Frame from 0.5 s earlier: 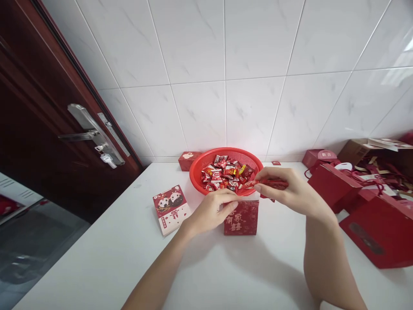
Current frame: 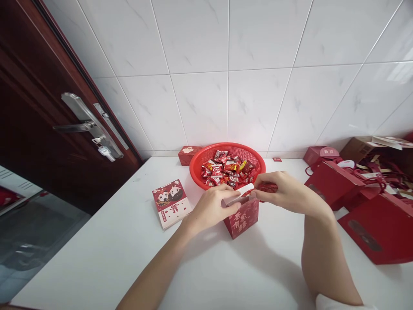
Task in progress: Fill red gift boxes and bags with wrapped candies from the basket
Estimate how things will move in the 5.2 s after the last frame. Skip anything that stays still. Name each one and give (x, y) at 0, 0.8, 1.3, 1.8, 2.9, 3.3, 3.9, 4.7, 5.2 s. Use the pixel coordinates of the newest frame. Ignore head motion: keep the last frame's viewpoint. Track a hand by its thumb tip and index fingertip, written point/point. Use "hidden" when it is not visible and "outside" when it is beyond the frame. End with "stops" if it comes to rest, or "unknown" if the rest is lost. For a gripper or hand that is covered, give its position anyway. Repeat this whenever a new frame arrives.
red gift box with gold characters: (243, 216) (243, 217) (244, 217) (245, 217) (247, 218) (283, 219) (362, 226) (356, 225) (356, 225)
bunch of red wrapped candies: (263, 187) (247, 191) (247, 193) hidden hidden hidden hidden hidden hidden
left hand: (240, 203)/(243, 198) (243, 211)/(238, 202) (242, 212)/(243, 195) (243, 210)/(246, 191) (239, 204)/(250, 201) (241, 201)/(243, 188) (239, 198)/(241, 197) (166, 209)/(173, 201) (180, 222)/(177, 226)
right hand: (254, 192)/(264, 199) (244, 184)/(235, 192) (236, 185)/(227, 185) (244, 183)/(237, 178) (263, 203)/(258, 204) (311, 213)/(305, 216) (398, 227)/(392, 230) (312, 215)/(309, 217) (290, 219)/(288, 222)

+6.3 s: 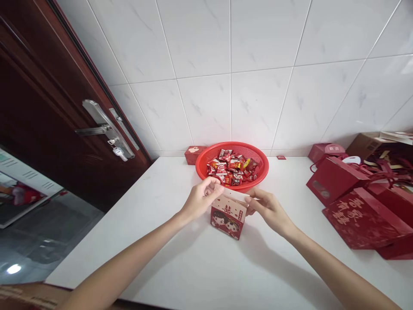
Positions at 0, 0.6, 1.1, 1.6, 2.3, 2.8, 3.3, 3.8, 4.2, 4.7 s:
white and red wrapped candies: hidden hidden hidden (228, 152) (246, 155) (254, 149) (255, 151) (254, 151) (253, 150) (242, 154)
left hand: (224, 188)/(219, 189) (230, 182)/(223, 193) (219, 157)/(224, 156) (228, 149)/(228, 151) (245, 151)/(239, 157) (235, 167)/(239, 170) (236, 177)/(240, 171) (239, 178)/(243, 176) (240, 153)/(233, 159) (239, 160)/(234, 163)
right hand: (244, 196)/(247, 206) (252, 154)/(254, 162) (240, 152)/(242, 156) (244, 151)/(245, 154) (249, 145)/(249, 150) (253, 145)/(254, 147) (254, 146)/(255, 148) (252, 148)/(255, 149) (250, 147)/(252, 147) (239, 150)/(240, 149)

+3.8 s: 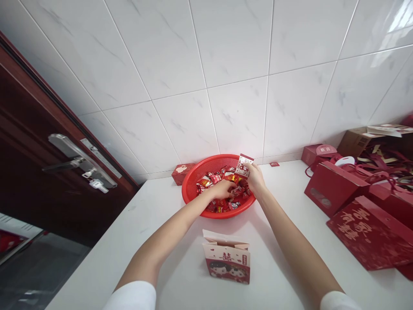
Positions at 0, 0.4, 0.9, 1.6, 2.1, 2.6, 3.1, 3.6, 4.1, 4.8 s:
cream and red cartoon gift box: (227, 257) (227, 257) (227, 257) (228, 258) (226, 230) (226, 234) (226, 234) (227, 235) (226, 236) (229, 232)
white and red wrapped candies: (244, 166) (242, 166) (230, 175) (244, 194) (232, 201) (219, 213) (218, 216) hidden hidden hidden
left hand: (233, 196)/(238, 192) (229, 170)/(223, 177) (227, 181)/(223, 184) (219, 238)/(225, 238) (217, 219)/(221, 216) (219, 233)/(222, 218) (219, 232)/(223, 215) (219, 231)/(224, 214) (219, 231)/(224, 208) (216, 224)/(216, 221)
right hand: (241, 163)/(244, 164) (239, 162)/(241, 162) (223, 172)/(226, 169) (234, 196)/(238, 183) (224, 207)/(227, 196) (214, 213)/(213, 213) (216, 213)/(207, 210) (211, 214)/(206, 210) (218, 212)/(216, 213) (233, 212)/(239, 218)

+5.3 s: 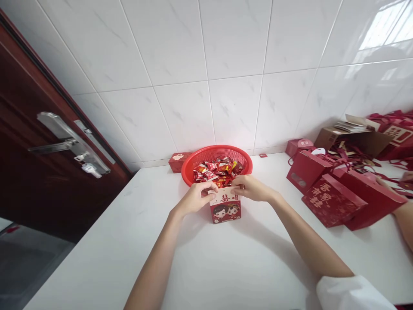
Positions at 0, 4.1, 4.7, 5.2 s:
cream and red cartoon gift box: (225, 206) (311, 203) stops

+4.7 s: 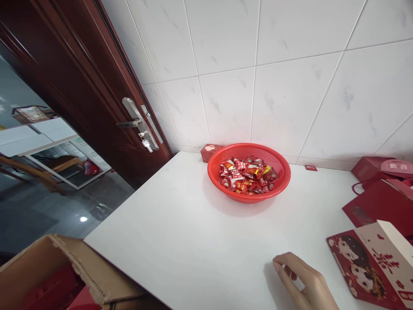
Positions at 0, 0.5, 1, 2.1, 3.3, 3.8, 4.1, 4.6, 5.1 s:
red gift box with gold characters: hidden (185, 204) (206, 212) (218, 224) stops
right hand: (276, 263)/(274, 273) (266, 258)/(263, 257) (229, 215)/(228, 218) (264, 188)/(259, 179) (256, 167)/(255, 164) (262, 164)/(259, 160) (262, 165)/(258, 160) (265, 162)/(262, 156) (267, 161)/(264, 156)

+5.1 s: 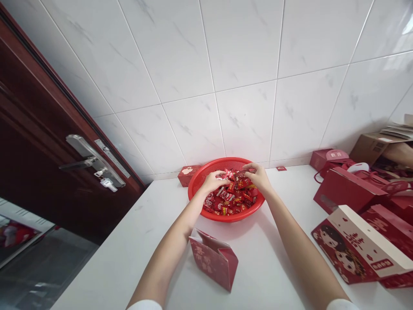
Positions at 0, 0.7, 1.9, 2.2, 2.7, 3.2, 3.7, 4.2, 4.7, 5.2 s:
bunch of red wrapped candies: (241, 176) (243, 177) (244, 177) (243, 177) (243, 177) (235, 179) (236, 176) (234, 171) (238, 168) (248, 168)
right hand: (246, 174)/(242, 169) (247, 172)/(243, 166) (247, 173)/(244, 168) (246, 173)/(244, 168) (246, 173)/(243, 168) (241, 180)/(236, 177) (237, 173)/(238, 176) (237, 169)/(237, 173) (239, 166)/(239, 169) (245, 162)/(246, 165)

